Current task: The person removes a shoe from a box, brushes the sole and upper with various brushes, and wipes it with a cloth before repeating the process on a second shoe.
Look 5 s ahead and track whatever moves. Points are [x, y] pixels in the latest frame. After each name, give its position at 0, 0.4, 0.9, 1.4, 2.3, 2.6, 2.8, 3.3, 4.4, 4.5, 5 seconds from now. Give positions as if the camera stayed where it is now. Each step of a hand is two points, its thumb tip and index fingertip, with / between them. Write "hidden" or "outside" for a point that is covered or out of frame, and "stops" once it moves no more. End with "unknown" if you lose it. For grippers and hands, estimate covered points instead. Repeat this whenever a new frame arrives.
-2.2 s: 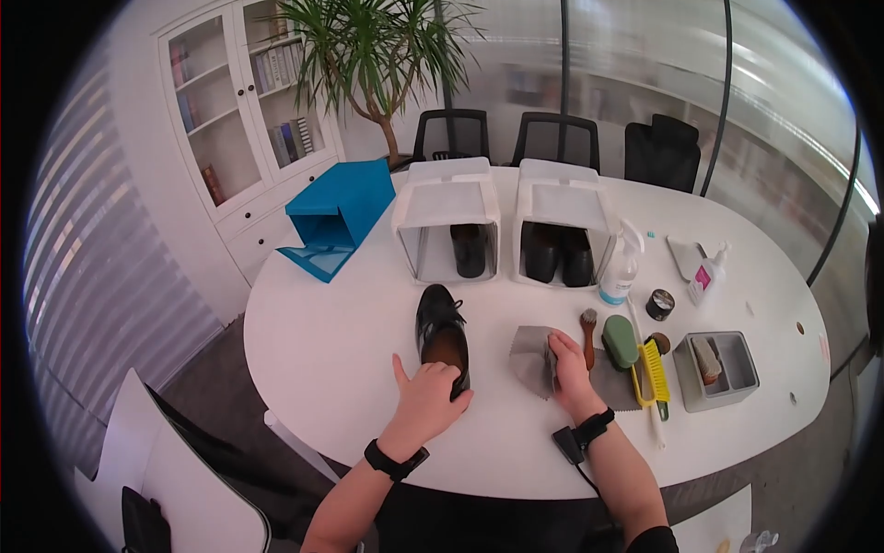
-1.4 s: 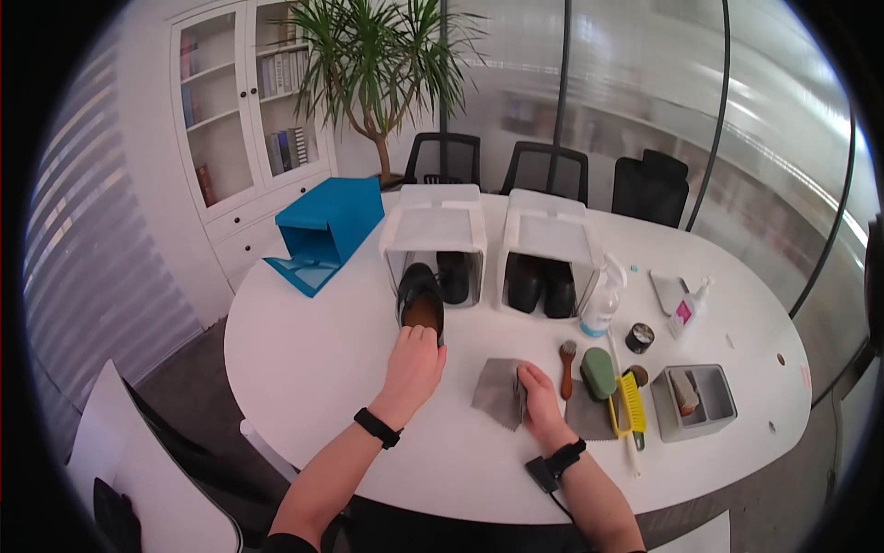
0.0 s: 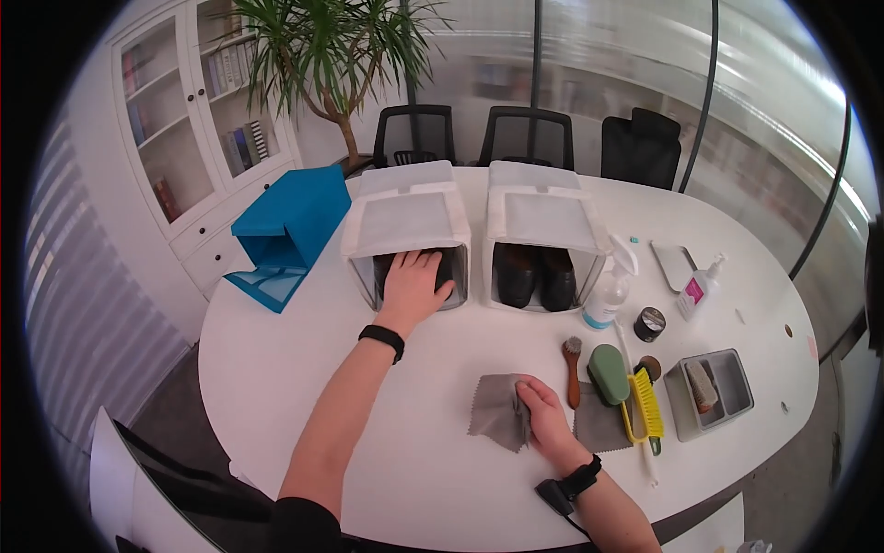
black leather shoe: [445, 270] [447, 274] [423, 372] [409, 401] [415, 386] [408, 362] [412, 340] [446, 348] [433, 451] [443, 461] [432, 467]
grey polishing cloth: [499, 411] [497, 411] [504, 403] [505, 407] [500, 405] [501, 406] [502, 402] [512, 414] [523, 410] stops
green oval scrub brush: [608, 373] [608, 373] [608, 373] [608, 373] [608, 373] [608, 373] [608, 373] [608, 373] [608, 373] [604, 368] [585, 403]
left hand: [439, 280]/[434, 253] [450, 285]/[440, 260] [428, 431]/[410, 410] [391, 409]/[383, 396] [382, 348]/[408, 351] [376, 367]/[394, 357] [381, 392]/[397, 357] [377, 406]/[401, 365] [449, 486]/[449, 475] [455, 498]/[452, 485] [462, 521]/[466, 507]
right hand: [520, 384]/[505, 379] [518, 385]/[503, 380] [527, 378]/[515, 374] [525, 379]/[514, 375] [523, 379]/[510, 374] [522, 379]/[509, 374] [528, 376]/[516, 371] [526, 388]/[525, 375] [614, 403]/[636, 364] [595, 389]/[618, 344] [574, 428]/[577, 373]

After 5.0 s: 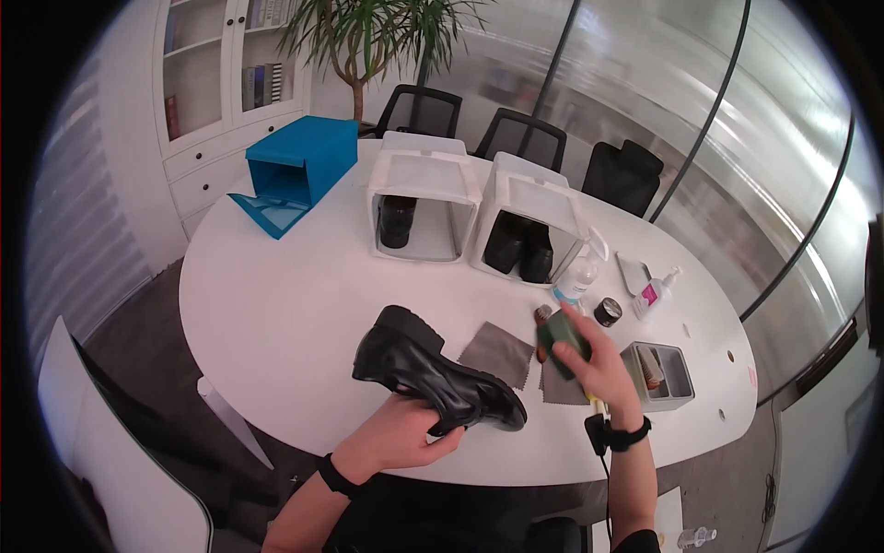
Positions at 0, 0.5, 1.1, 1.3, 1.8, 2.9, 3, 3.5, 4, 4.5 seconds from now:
black leather shoe: [435, 377] [452, 393] [458, 391] [459, 391] [473, 393] [487, 395] [488, 392] [530, 361] [481, 381] [417, 369]
green oval scrub brush: [564, 341] [433, 323] [537, 387] [567, 431] [524, 388] [567, 368] [579, 372] [623, 330] [562, 331] [488, 404]
left hand: [459, 432]/[462, 419] [480, 430]/[467, 427] [475, 422]/[469, 419] [474, 422]/[473, 415] [474, 411]/[465, 414] [494, 420]/[483, 412] [493, 416]/[483, 411] [490, 360]/[495, 349] [461, 383]/[470, 359] [392, 349]/[419, 340]
right hand: [558, 354]/[563, 309] [429, 351]/[421, 303] [530, 413]/[517, 369] [561, 445]/[548, 405] [526, 407]/[522, 364] [569, 390]/[567, 348] [579, 389]/[583, 347] [635, 339]/[638, 302] [564, 344]/[589, 293] [482, 434]/[495, 385]

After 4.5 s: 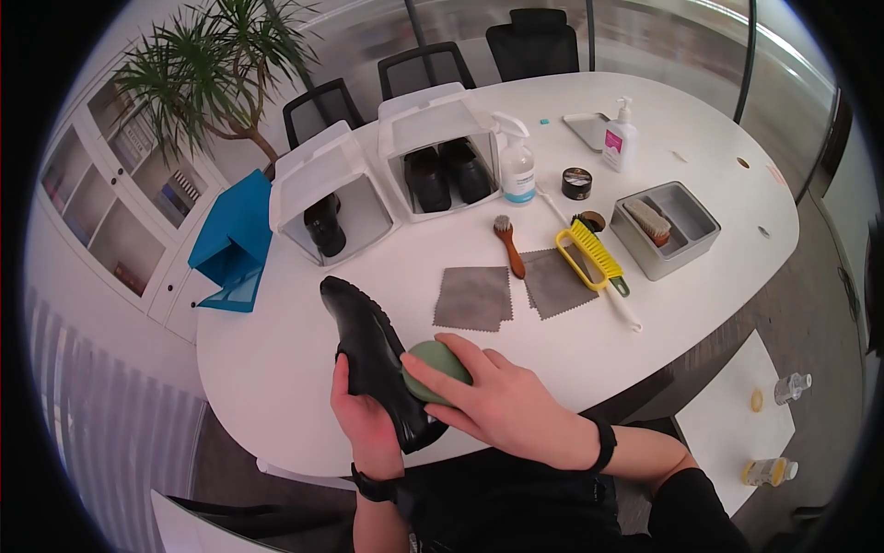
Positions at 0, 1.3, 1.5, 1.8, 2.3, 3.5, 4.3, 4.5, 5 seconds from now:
black leather shoe: [377, 362] [363, 386] [365, 391] [359, 392] [370, 395] [452, 405] [380, 397] [381, 410] [380, 407]
green oval scrub brush: [437, 372] [461, 442] [440, 438] [435, 426] [472, 459] [435, 251] [444, 444] [452, 437] [479, 429]
left hand: [343, 359]/[365, 336] [334, 420]/[352, 394] [346, 428]/[366, 401] [332, 408]/[351, 379] [351, 425]/[371, 398] [416, 441]/[444, 425] [353, 433]/[381, 404] [346, 457]/[386, 414] [357, 442]/[383, 418]
right hand: [438, 409]/[411, 358] [489, 486]/[448, 449] [468, 479]/[422, 440] [463, 456]/[419, 403] [509, 481]/[463, 459] [435, 266]/[435, 214] [479, 470]/[436, 455] [486, 459]/[447, 457] [513, 460]/[478, 435]

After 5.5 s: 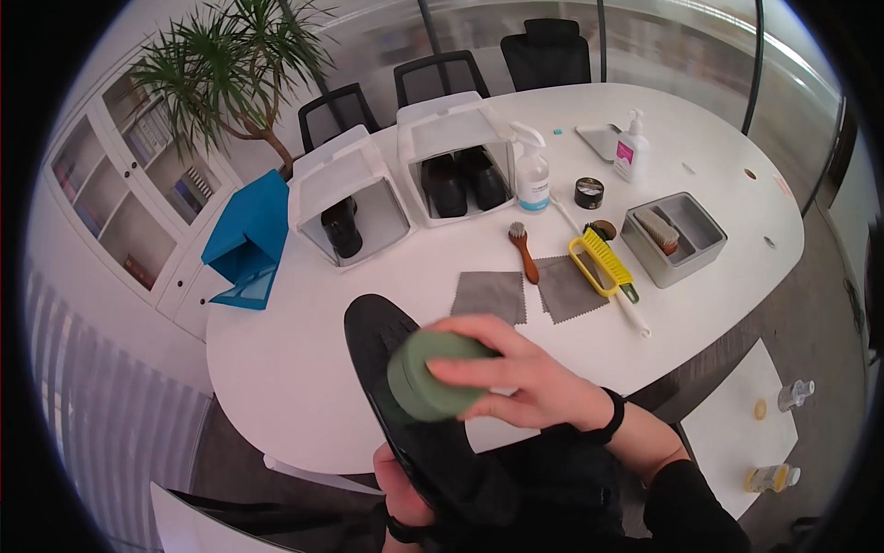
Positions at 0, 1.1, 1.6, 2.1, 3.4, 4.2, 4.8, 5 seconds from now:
black leather shoe: [423, 429] [372, 389] [392, 386] [448, 397] [446, 442] [428, 434] [436, 437] [438, 430]
green oval scrub brush: [439, 373] [480, 427] [477, 418] [514, 302] [351, 413] [457, 373] [448, 395] [471, 341]
left hand: [398, 442]/[424, 413] [339, 406]/[352, 375] [368, 411]/[376, 383] [445, 454]/[433, 413] [474, 455]/[479, 441] [443, 438]/[443, 411] [447, 446]/[446, 417] [446, 446]/[444, 415]
right hand: [462, 421]/[426, 375] [482, 459]/[460, 419] [481, 449]/[458, 418] [512, 341]/[525, 262] [375, 440]/[317, 397] [469, 395]/[447, 348] [467, 427]/[432, 379] [477, 359]/[458, 319]

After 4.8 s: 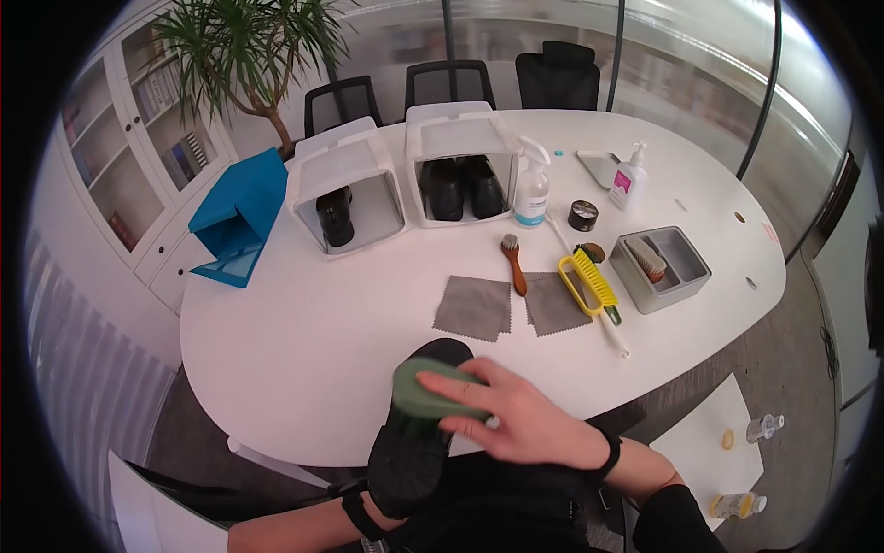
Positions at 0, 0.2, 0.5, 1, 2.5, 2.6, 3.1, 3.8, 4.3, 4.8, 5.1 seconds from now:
black leather shoe: [416, 435] [418, 428] [418, 428] [407, 431] [377, 366] [380, 365] [393, 365] [394, 366] [409, 358] [387, 357] [392, 369]
green oval scrub brush: [439, 391] [461, 342] [445, 329] [437, 360] [691, 259] [686, 267] [680, 263] [680, 252] stops
yellow scrub brush with loop handle: [587, 282] [587, 282] [587, 282] [587, 282] [587, 282] [587, 282] [587, 282] [587, 282] [581, 276] [577, 263] [438, 328]
left hand: [425, 446]/[429, 415] [424, 446]/[427, 413] [423, 447]/[424, 413] [437, 444]/[442, 405] [341, 351]/[357, 333] [345, 348]/[360, 330] [370, 345]/[382, 332] [372, 345]/[387, 332] [386, 338]/[405, 328] [370, 351]/[384, 338] [380, 360]/[392, 348]
right hand: [453, 426]/[426, 373] [465, 361]/[450, 319] [446, 347]/[438, 309] [444, 383]/[424, 336] [714, 260]/[698, 260] [710, 265]/[696, 266] [701, 269]/[694, 278] [682, 260]/[688, 261] [583, 301]/[596, 276] [592, 269]/[596, 274] [490, 301]/[478, 312]

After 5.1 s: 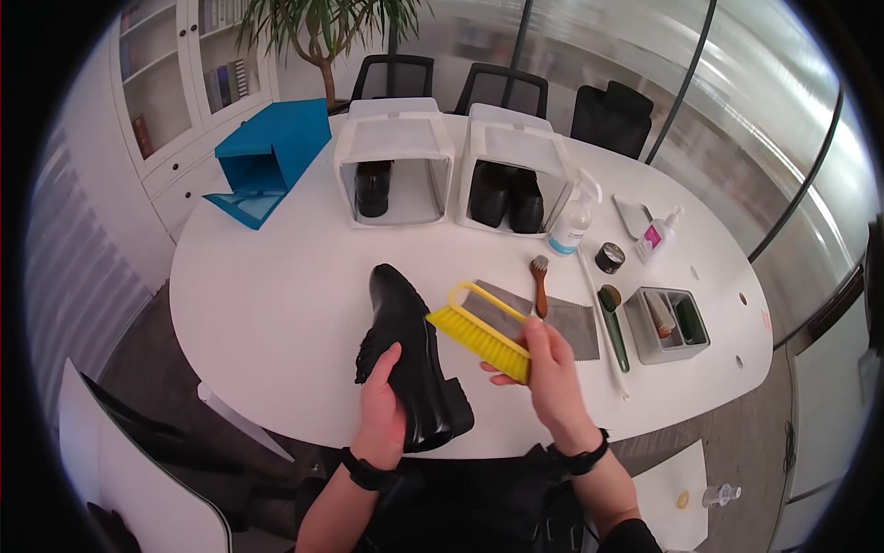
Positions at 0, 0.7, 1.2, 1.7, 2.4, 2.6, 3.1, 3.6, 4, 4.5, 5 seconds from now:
black leather shoe: [410, 359] [412, 353] [412, 351] [412, 352] [415, 354] [415, 353] [413, 351] [411, 355] [410, 357] [416, 358] [437, 354]
yellow scrub brush with loop handle: [483, 332] [473, 369] [503, 414] [469, 368] [467, 348] [463, 329] [433, 280] [401, 257] [462, 321] [500, 403] [538, 442]
left hand: [402, 348]/[413, 337] [426, 350]/[422, 336] [415, 350]/[416, 341] [421, 350]/[419, 333] [422, 351]/[422, 333] [422, 352]/[422, 333] [423, 358]/[425, 348] [421, 360]/[417, 345] [419, 352]/[417, 336] [423, 348]/[423, 339] [444, 337]/[449, 336]
right hand: [535, 318]/[514, 324] [473, 400]/[487, 335] [507, 442]/[522, 381] [474, 402]/[492, 340] [470, 376]/[492, 321] [465, 354]/[483, 303] [430, 290]/[432, 249] [400, 267]/[396, 231] [464, 346]/[472, 295] [511, 437]/[520, 380] [554, 457]/[560, 410]

